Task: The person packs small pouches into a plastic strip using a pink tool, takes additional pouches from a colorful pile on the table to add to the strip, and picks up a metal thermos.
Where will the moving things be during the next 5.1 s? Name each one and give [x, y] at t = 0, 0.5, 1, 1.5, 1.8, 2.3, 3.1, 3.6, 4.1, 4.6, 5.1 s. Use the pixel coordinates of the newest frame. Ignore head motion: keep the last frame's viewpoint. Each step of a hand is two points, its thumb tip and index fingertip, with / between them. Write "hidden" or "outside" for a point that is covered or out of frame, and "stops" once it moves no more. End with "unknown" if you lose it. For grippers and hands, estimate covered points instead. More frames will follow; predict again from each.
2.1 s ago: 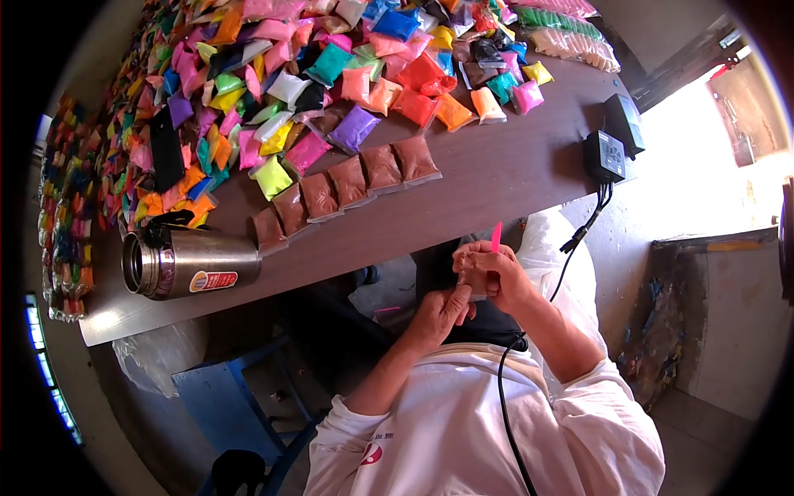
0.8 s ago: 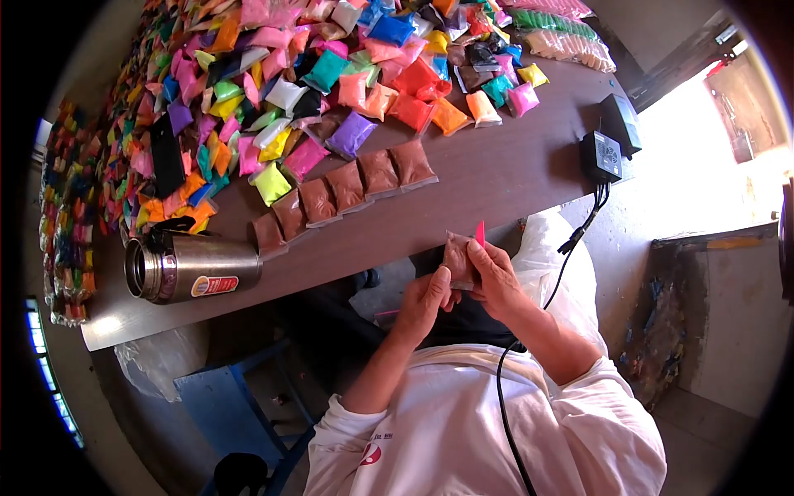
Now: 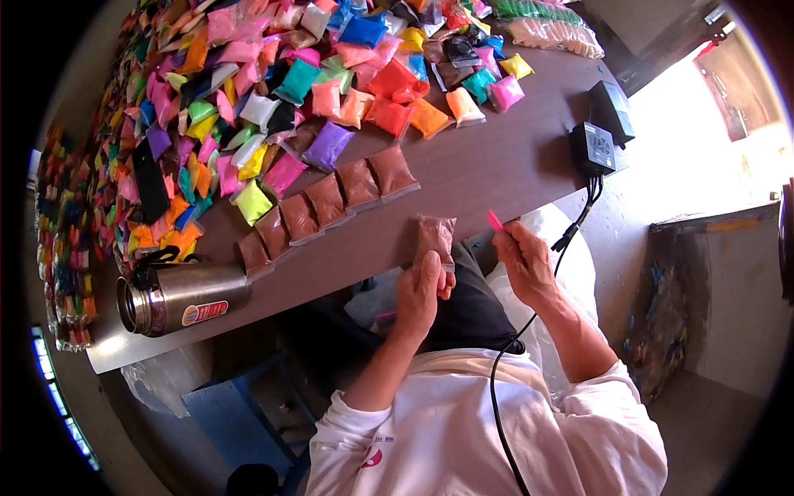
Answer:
pink plastic tool: [495, 222] [468, 213] [506, 216] [494, 199] [501, 186] [508, 178] [548, 173] [455, 226] [474, 192] [447, 224] [461, 198]
small brown pouch: [434, 241] [434, 242] [435, 236] [439, 235] [439, 235] [449, 235] [450, 236] [454, 229] stops
left hand: [431, 254]/[440, 290] [430, 257]/[436, 288] [431, 249]/[433, 284] [435, 249]/[438, 284] [438, 248]/[440, 285] [445, 247]/[447, 285] [446, 250]/[446, 288] [450, 242]/[455, 280] [454, 246]/[459, 285] [455, 247]/[465, 276] [451, 248]/[461, 283]
right hand: [501, 235]/[502, 238] [484, 223]/[487, 224] [519, 227]/[524, 229] [508, 209]/[512, 213] [514, 202]/[519, 209] [520, 193]/[526, 199] [559, 186]/[561, 185] [475, 229]/[484, 231] [499, 197]/[500, 201] [464, 218]/[477, 223] [480, 197]/[480, 200]

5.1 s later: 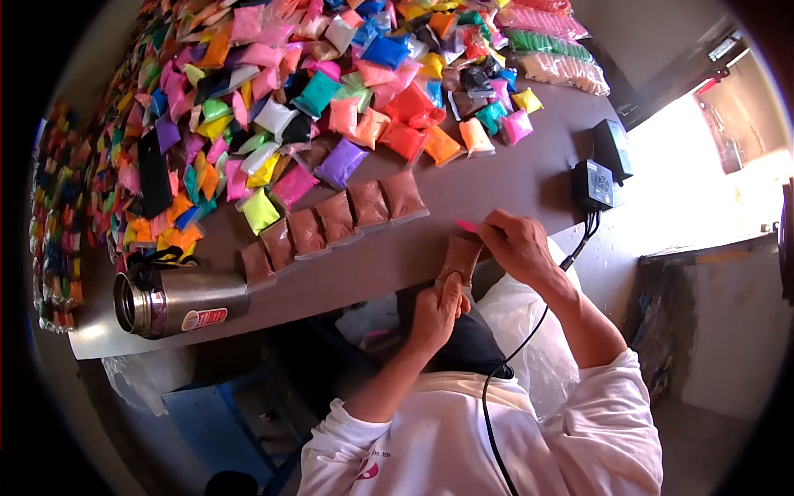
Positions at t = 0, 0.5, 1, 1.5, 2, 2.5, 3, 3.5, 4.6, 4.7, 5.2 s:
pink plastic tool: [469, 227] [461, 245] [456, 258] [462, 217] [458, 235] [483, 220] [485, 218] [466, 253] [464, 244] [465, 241] [473, 246]
left hand: [456, 274]/[461, 308] [461, 267]/[470, 305] [460, 275]/[468, 311] [459, 269]/[462, 310] [463, 277]/[466, 310] [435, 270]/[457, 304] [447, 265]/[459, 285] [461, 266]/[467, 294] [469, 264]/[478, 276] [472, 264]/[479, 278] [468, 267]/[476, 286]
right hand: [487, 227]/[487, 230] [480, 240]/[482, 242] [473, 257]/[487, 261] [475, 220]/[484, 222] [472, 245]/[472, 239] [494, 237]/[481, 240] [500, 226]/[500, 224] [483, 251]/[491, 257] [481, 237]/[489, 240] [482, 235]/[490, 238] [491, 247]/[498, 246]

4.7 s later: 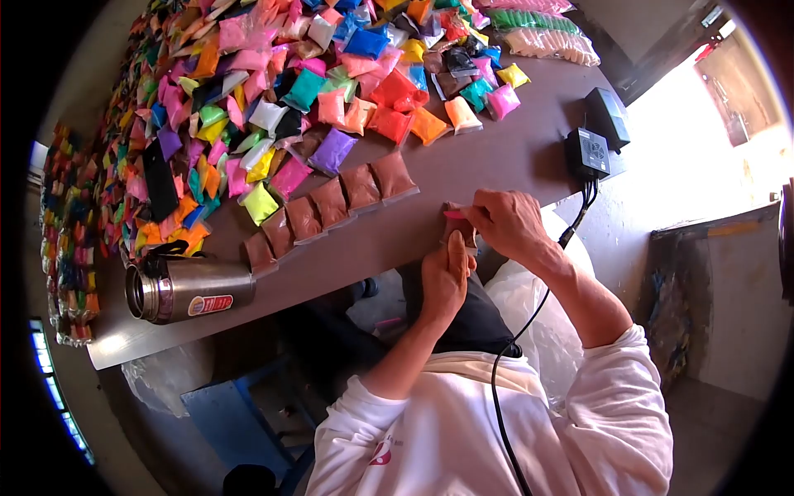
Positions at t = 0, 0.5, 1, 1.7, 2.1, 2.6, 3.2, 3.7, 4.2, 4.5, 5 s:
pink plastic tool: [455, 215] [462, 219] [455, 211] [476, 213] [460, 177] [432, 151] [433, 125] [435, 55] [486, 52] [481, 99] [466, 201]
small brown pouch: [458, 228] [461, 228] [458, 226] [463, 228] [454, 191] [419, 166] stops
small brown pouch: [450, 83] [450, 83] [450, 83] [450, 83] [450, 83] [450, 83] [450, 83] [458, 62] [467, 40] [474, 88] [443, 199]
left hand: [463, 237]/[473, 252] [460, 241]/[471, 261] [459, 231]/[475, 261] [460, 240]/[472, 269] [444, 258]/[446, 289] [385, 293]/[386, 308] [382, 290]/[393, 304] [383, 295]/[391, 305] [382, 294]/[386, 307] [384, 292]/[390, 307] [399, 288]/[400, 308]
right hand: [471, 207]/[480, 210] [480, 219]/[488, 217] [473, 208]/[477, 205] [481, 221]/[497, 220] [461, 182]/[467, 176] [429, 154]/[433, 147] [428, 131]/[437, 134] [432, 61]/[443, 62] [484, 37]/[480, 48] [497, 79]/[460, 87] [441, 213]/[434, 190]

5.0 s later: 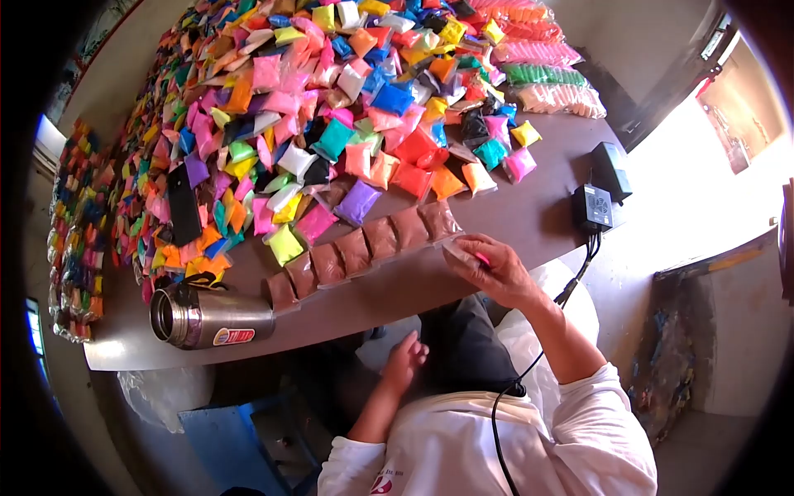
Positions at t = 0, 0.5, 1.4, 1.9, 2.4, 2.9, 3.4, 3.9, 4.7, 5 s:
pink plastic tool: [481, 258] [459, 298] [496, 258] [485, 280] [456, 288] [458, 280] [458, 285] [458, 264] stops
small brown pouch: [460, 255] [443, 293] [456, 283] [456, 284] [456, 282] [453, 284] [451, 287] [453, 281] [453, 280] [453, 291]
left hand: [412, 333]/[412, 351] [428, 306]/[444, 331] [445, 296]/[457, 330] [450, 299]/[465, 328] [452, 297]/[464, 327] [455, 296]/[461, 327] [458, 295]/[466, 327] [461, 292]/[463, 324] [458, 294]/[468, 329] [462, 299]/[472, 331]
right hand: [459, 268]/[453, 247] [465, 298]/[447, 278] [496, 262]/[491, 260] [498, 276]/[503, 280] [469, 287]/[483, 289] [468, 282]/[468, 270] [468, 285]/[470, 273] [473, 266]/[480, 266] [470, 258]/[477, 259] [453, 275]/[464, 261]

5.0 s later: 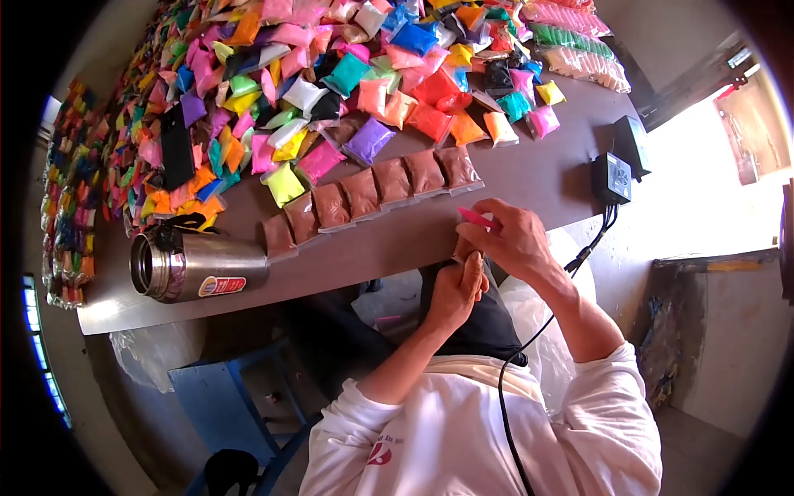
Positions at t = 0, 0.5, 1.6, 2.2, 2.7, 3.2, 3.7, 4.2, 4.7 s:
pink plastic tool: [476, 218] [487, 201] [479, 236] [491, 225] [499, 209] [479, 226] [481, 238] [476, 241] [489, 233]
small brown pouch: [466, 244] [474, 234] [478, 232] [478, 236] [481, 248] [481, 243] stops
right hand: [471, 227]/[483, 212] [498, 219]/[490, 217] [495, 241]/[502, 244] [510, 230]/[518, 233] [513, 212]/[525, 217] [495, 226]/[508, 229] [498, 237]/[512, 244] [497, 241]/[508, 248] [505, 236]/[520, 242]

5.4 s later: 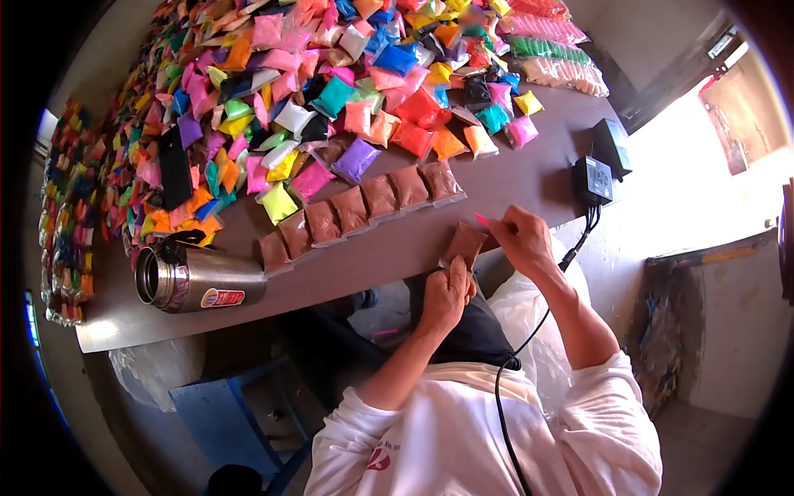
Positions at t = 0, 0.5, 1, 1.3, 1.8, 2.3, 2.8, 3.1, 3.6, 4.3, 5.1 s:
pink plastic tool: [483, 221] [495, 219] [469, 229] [461, 244] [469, 223] [472, 211] [473, 219] [492, 208] [472, 237] [470, 243] [463, 239]
left hand: [461, 255]/[467, 294] [462, 257]/[464, 295] [469, 256]/[469, 291] [464, 257]/[469, 295] [467, 261]/[468, 291] [458, 263]/[468, 298] [452, 257]/[472, 272] [457, 254]/[462, 281] [465, 258]/[469, 285] [472, 250]/[482, 268] [471, 249]/[483, 263]
right hand: [497, 224]/[506, 230] [510, 224]/[516, 230] [488, 228]/[493, 233] [479, 244]/[488, 248] [471, 230]/[480, 224] [480, 218]/[476, 226] [483, 224]/[475, 233] [505, 216]/[503, 218] [486, 239]/[492, 238] [487, 243]/[492, 247] [481, 239]/[488, 240]

